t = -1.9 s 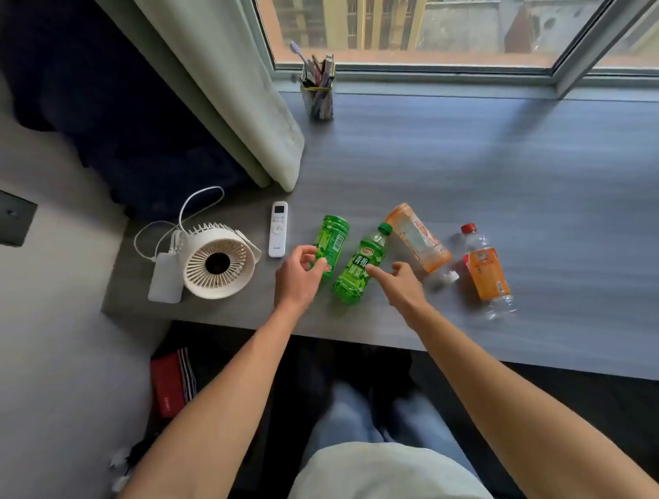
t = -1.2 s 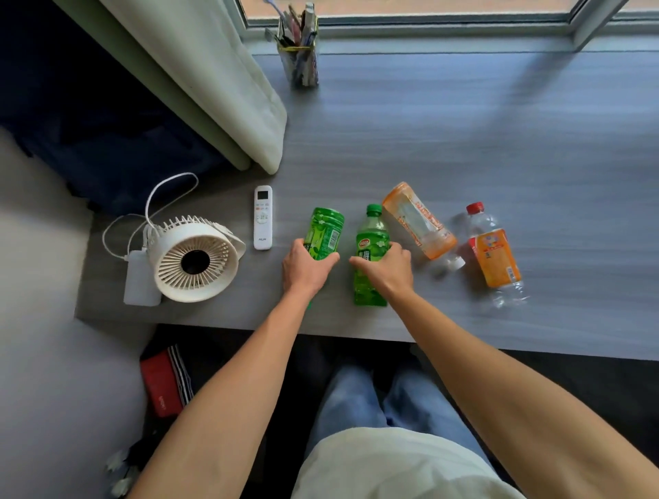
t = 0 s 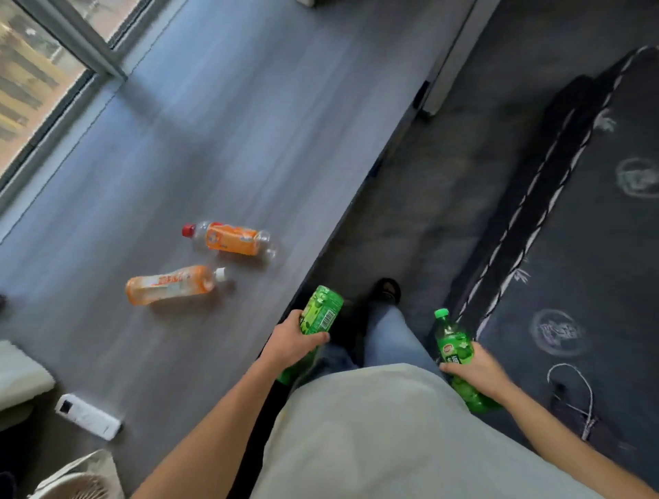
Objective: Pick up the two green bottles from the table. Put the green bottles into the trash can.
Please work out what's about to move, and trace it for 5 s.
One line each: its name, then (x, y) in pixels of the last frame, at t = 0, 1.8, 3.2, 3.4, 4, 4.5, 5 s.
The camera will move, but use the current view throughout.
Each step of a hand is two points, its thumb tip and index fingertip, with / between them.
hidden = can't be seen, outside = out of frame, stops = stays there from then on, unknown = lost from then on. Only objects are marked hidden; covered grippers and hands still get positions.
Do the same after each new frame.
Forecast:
green plastic bottle: (310, 332) (533, 53) outside outside outside outside outside
green plastic bottle: (461, 361) (641, 161) outside outside outside outside outside
left hand: (329, 336)/(310, 321) (549, 60)/(532, 56) outside outside outside outside outside
right hand: (443, 371)/(458, 356) (629, 147)/(633, 160) outside outside outside outside outside

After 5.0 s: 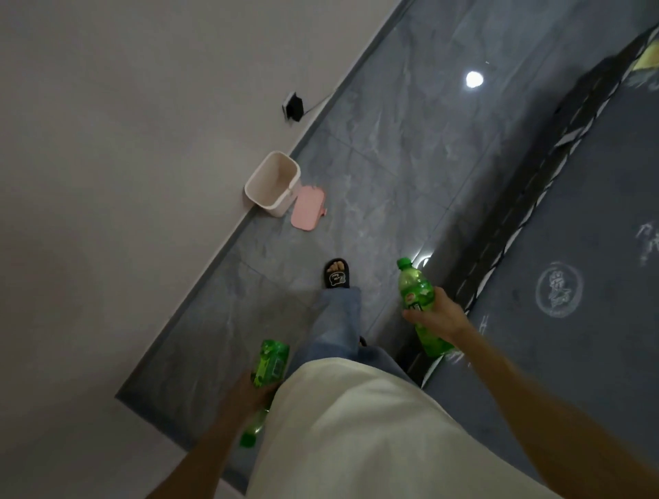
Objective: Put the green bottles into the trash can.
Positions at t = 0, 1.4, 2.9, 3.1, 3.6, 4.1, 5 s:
green plastic bottle: (264, 388) (300, 228) (273, 200) (268, 189) (276, 183) (281, 188) (276, 189)
green plastic bottle: (422, 309) (341, 140) hidden (273, 172) hidden hidden hidden
left hand: (283, 386)/(272, 385) (304, 210)/(296, 225) (276, 193)/(267, 199) (273, 181)/(264, 187) (284, 185)/(272, 176) (281, 188)/(280, 190) (314, 245)/(316, 243)
right hand: (404, 314)/(425, 298) (331, 150)/(334, 135) (276, 191)/(280, 190) (278, 186)/(286, 187) (298, 189)/(290, 188) (299, 188)/(291, 187) (370, 171)/(374, 175)

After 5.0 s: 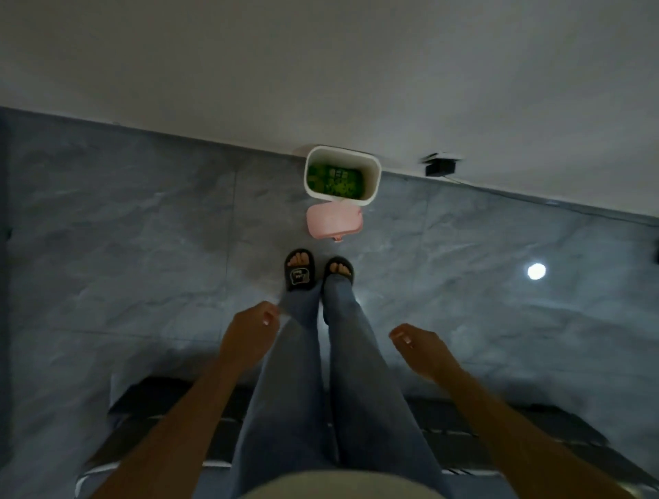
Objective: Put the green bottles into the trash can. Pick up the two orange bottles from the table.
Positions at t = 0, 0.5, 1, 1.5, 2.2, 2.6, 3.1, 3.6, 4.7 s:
left hand: (272, 316)/(277, 315) (262, 398)/(261, 387) outside outside outside outside outside outside outside
right hand: (398, 338)/(396, 338) (441, 362)/(437, 356) (271, 352)/(277, 347) (149, 372)/(169, 360) outside outside outside outside outside

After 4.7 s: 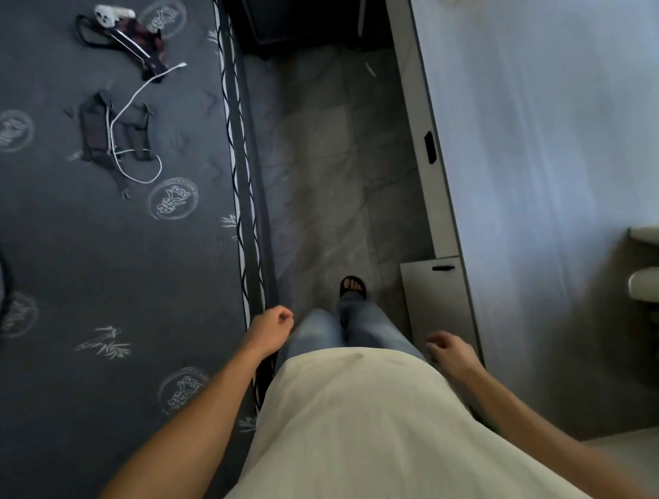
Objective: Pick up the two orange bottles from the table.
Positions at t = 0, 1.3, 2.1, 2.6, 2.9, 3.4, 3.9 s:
left hand: (290, 321)/(293, 320) (277, 60)/(280, 67) outside outside outside outside outside
right hand: (427, 347)/(426, 343) (403, 124)/(402, 131) outside/(390, 4) outside outside outside outside

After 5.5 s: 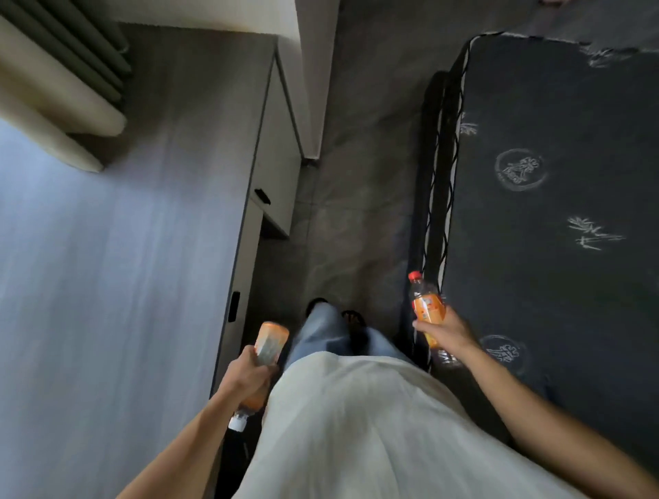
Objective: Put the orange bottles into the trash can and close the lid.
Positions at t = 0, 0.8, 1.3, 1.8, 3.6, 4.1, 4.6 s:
pale orange bottle with white cap: (259, 370) (316, 162) (330, 112) (324, 64) outside outside outside
orange bottle with red cap: (431, 316) (469, 177) (490, 99) (476, 8) outside outside outside
left hand: (276, 368)/(261, 361) (333, 159)/(319, 150) (352, 103)/(334, 100) (346, 44)/(326, 51) outside outside outside

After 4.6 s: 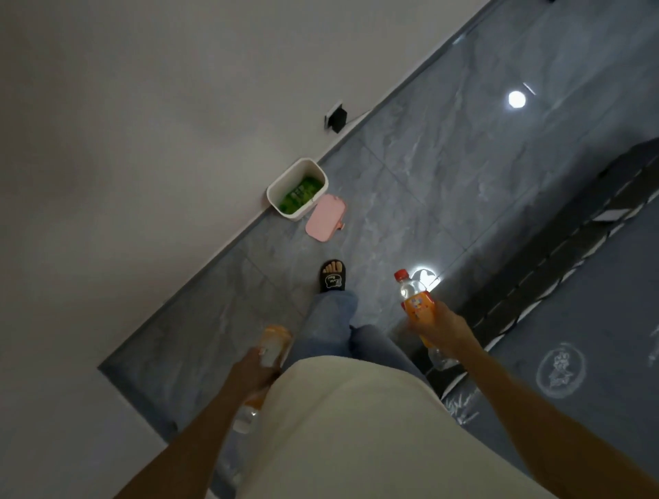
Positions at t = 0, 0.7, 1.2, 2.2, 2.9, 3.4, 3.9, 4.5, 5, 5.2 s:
pale orange bottle with white cap: (263, 374) (309, 263) (313, 250) (298, 207) (301, 185) (303, 196) stops
orange bottle with red cap: (423, 316) (455, 228) (359, 179) (293, 191) stops
pink trash can lid: (325, 218) (325, 218) (325, 218) (325, 218) (325, 218) (325, 218) (325, 218) (328, 217) (315, 210) (303, 196)
left hand: (282, 365)/(266, 353) (324, 247)/(300, 245) (320, 234)/(304, 238) (306, 207)/(292, 202) (305, 188)/(297, 173) (310, 193)/(301, 183) (335, 228)/(332, 224) (330, 232)/(330, 232) (322, 218)/(321, 212) (317, 194)/(315, 180)
right hand: (406, 322)/(427, 311) (440, 235)/(452, 225) (354, 188)/(358, 171) (298, 194)/(290, 185) (329, 197)/(316, 194) (327, 201)/(315, 194) (346, 212)/(338, 209) (346, 217)/(341, 218) (330, 219)/(328, 213) (321, 203)/(324, 207)

